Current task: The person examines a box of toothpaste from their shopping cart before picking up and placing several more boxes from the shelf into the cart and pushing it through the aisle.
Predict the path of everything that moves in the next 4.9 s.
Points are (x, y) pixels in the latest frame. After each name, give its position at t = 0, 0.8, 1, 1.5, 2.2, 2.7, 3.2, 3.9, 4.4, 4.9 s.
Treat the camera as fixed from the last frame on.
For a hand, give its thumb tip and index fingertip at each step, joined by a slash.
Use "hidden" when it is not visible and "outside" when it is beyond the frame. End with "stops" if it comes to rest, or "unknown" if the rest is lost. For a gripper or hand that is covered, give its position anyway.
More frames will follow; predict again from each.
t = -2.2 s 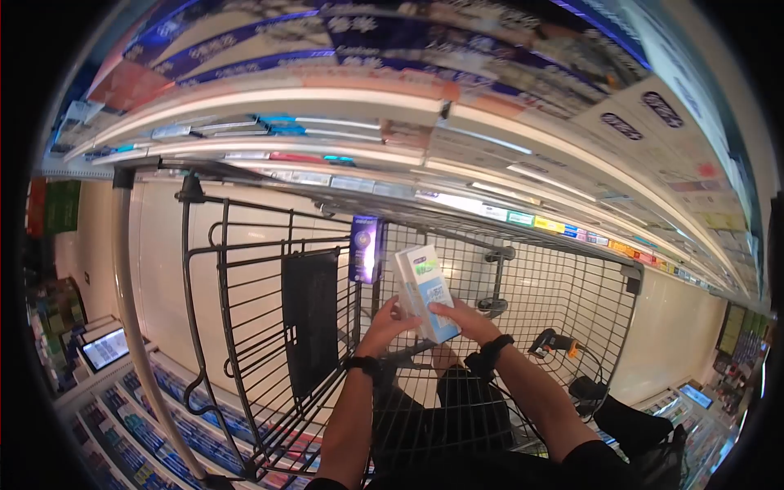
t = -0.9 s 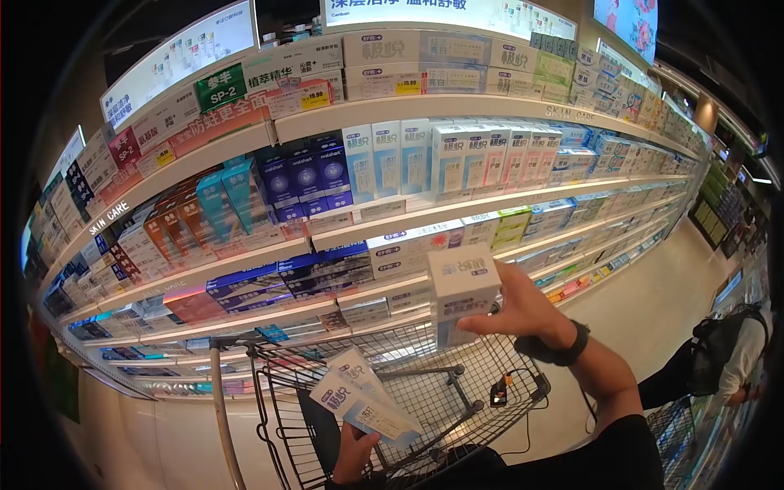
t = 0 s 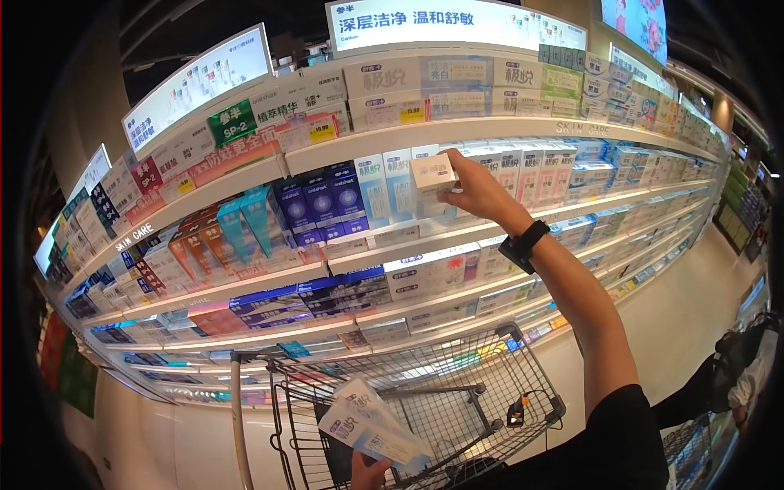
white and light blue toothpaste box: (370, 441) (378, 439) (378, 439) (383, 437) (425, 310) (459, 287) (456, 237) (411, 189) (400, 188) (396, 191)
white and light blue toothpaste box: (372, 409) (382, 408) (382, 408) (387, 405) (376, 296) (392, 275) (332, 216) (339, 212) (360, 202) (364, 198)
left hand: (390, 457)/(375, 432) (396, 458)/(384, 438) (397, 457)/(386, 437) (399, 456)/(390, 433) (437, 361)/(378, 311) (399, 297)/(382, 275) (341, 239)/(323, 215) (344, 235)/(333, 211) (362, 227)/(352, 204) (365, 216)/(356, 197)
right hand: (441, 197)/(438, 166) (443, 184)/(441, 159) (452, 176)/(443, 157) (456, 173)/(446, 154) (414, 353)/(441, 275) (452, 289)/(460, 254) (448, 242)/(459, 210) (387, 202)/(422, 181) (379, 203)/(414, 177) (400, 192)/(404, 164)

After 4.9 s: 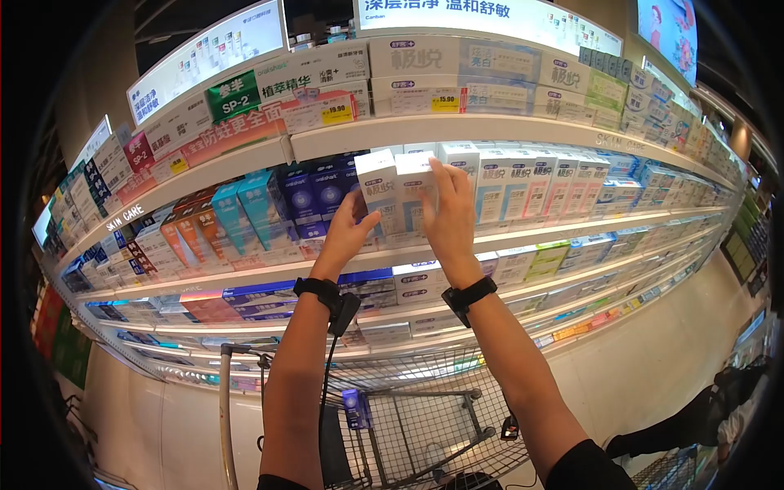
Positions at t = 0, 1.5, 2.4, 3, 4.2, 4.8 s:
white and light blue toothpaste box: (380, 194) (388, 192) (391, 193) stops
left hand: (379, 214)/(370, 191) (391, 213)/(377, 199) (391, 212)/(379, 201) (379, 225)/(357, 202) (359, 479)/(352, 466) (361, 485)/(353, 474)
right hand: (422, 192)/(431, 160) (445, 175)/(444, 146) (446, 177)/(448, 145) (448, 206)/(457, 167) (357, 413)/(371, 420) (360, 410)/(364, 416)

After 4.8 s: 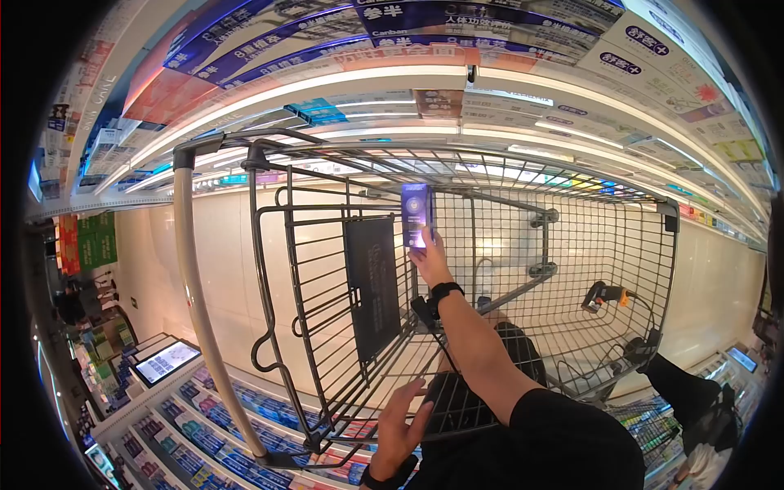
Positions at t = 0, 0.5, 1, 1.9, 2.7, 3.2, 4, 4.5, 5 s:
purple Oralshark toothpaste box: (418, 216) (415, 211) (413, 210) (418, 426) outside outside outside outside outside
purple Oralshark toothpaste box: hidden hidden (398, 227) (344, 441) outside outside outside outside outside
left hand: (430, 403)/(421, 383) (422, 400)/(415, 381) (422, 398)/(416, 380) (370, 476)/(380, 406) outside/(327, 482) outside outside outside outside
right hand: (427, 228)/(427, 230) (443, 229)/(424, 235) (405, 217)/(425, 207) outside/(412, 415) outside outside outside outside outside

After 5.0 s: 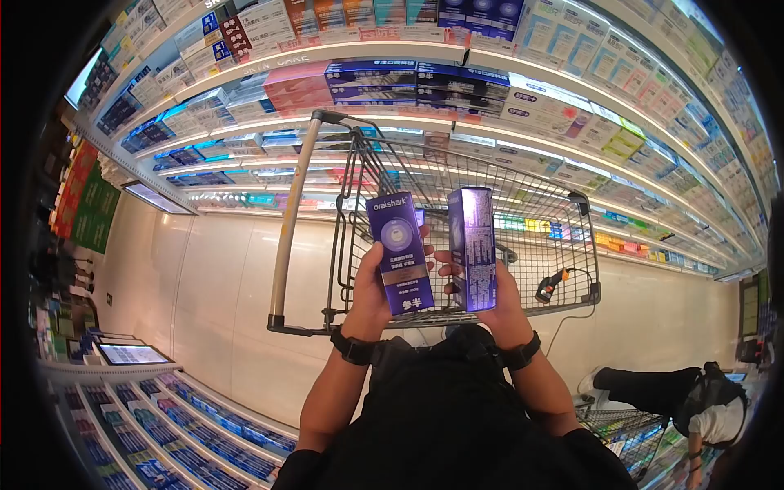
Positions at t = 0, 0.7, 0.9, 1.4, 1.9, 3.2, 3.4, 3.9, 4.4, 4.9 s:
purple Oralshark toothpaste box: (473, 249) (457, 268) (456, 269) (455, 260) (458, 260) (488, 200) (519, 39) outside outside outside
purple Oralshark toothpaste box: (401, 254) (395, 256) (390, 254) (389, 254) (397, 257) (430, 219) (421, 219) (418, 228) (421, 235) (419, 235)
left hand: (376, 241)/(411, 225) (370, 246)/(400, 228) (362, 243)/(398, 227) (363, 239)/(397, 228) (375, 245)/(402, 231) (455, 226)/(444, 197) (445, 222)/(436, 203) (439, 226)/(430, 214) stops
right hand: (495, 243)/(454, 242) (475, 256)/(443, 247) (472, 252)/(436, 244) (470, 244)/(440, 241) (475, 248)/(451, 231) (492, 190)/(491, 146) (531, 53)/(545, 22) (486, 2)/outside (465, 2)/outside outside

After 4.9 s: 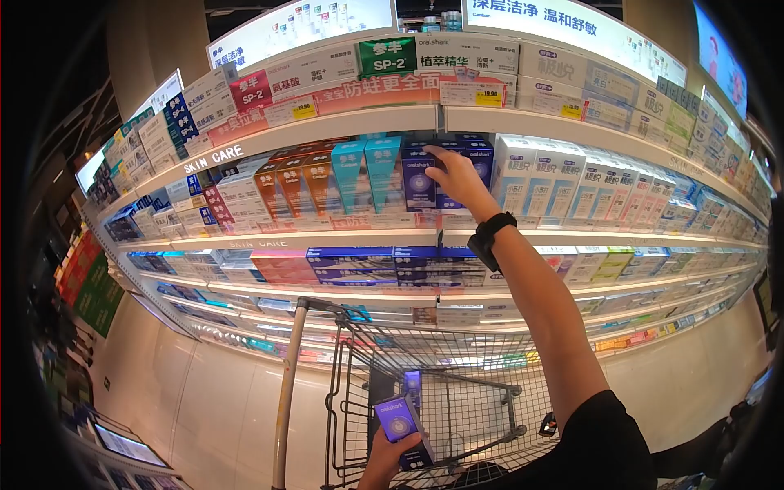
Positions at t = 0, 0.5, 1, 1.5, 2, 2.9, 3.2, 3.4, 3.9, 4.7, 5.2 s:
purple Oralshark toothpaste box: (403, 432) (402, 431) (401, 417) (430, 358) (480, 197) (452, 182) stops
left hand: (418, 434)/(412, 420) (416, 435)/(411, 421) (419, 424)/(408, 405) (454, 378)/(437, 344) (425, 382)/(401, 345) (408, 411)/(405, 396) (406, 411)/(405, 397) (406, 412)/(405, 398) (407, 413)/(407, 400) (407, 438)/(401, 427) (426, 473)/(422, 459)
right hand: (428, 171)/(426, 149) (432, 168)/(427, 148) (438, 176)/(440, 141) (445, 356)/(436, 300) (498, 210)/(508, 169) (460, 181)/(464, 153) (465, 179)/(464, 152) (465, 176)/(462, 147) (465, 180)/(467, 138) (435, 331)/(434, 318) (412, 396)/(416, 403)

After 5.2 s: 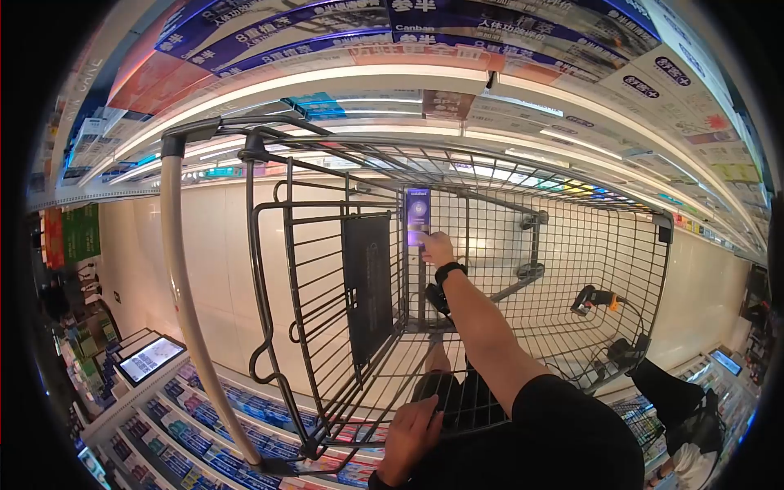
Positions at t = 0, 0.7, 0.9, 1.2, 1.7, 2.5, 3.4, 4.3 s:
purple Oralshark toothpaste box: (418, 217) (415, 213) (415, 215) (429, 250) (482, 446) hidden hidden hidden
left hand: (440, 416)/(435, 399) (441, 415)/(439, 399) (443, 418)/(440, 402) (443, 421)/(442, 407) (475, 474)/(443, 410) unknown
right hand: (417, 233)/(423, 241) (420, 224)/(422, 239) (413, 232)/(417, 241) (442, 264)/(439, 270) (503, 463)/(494, 421) unknown

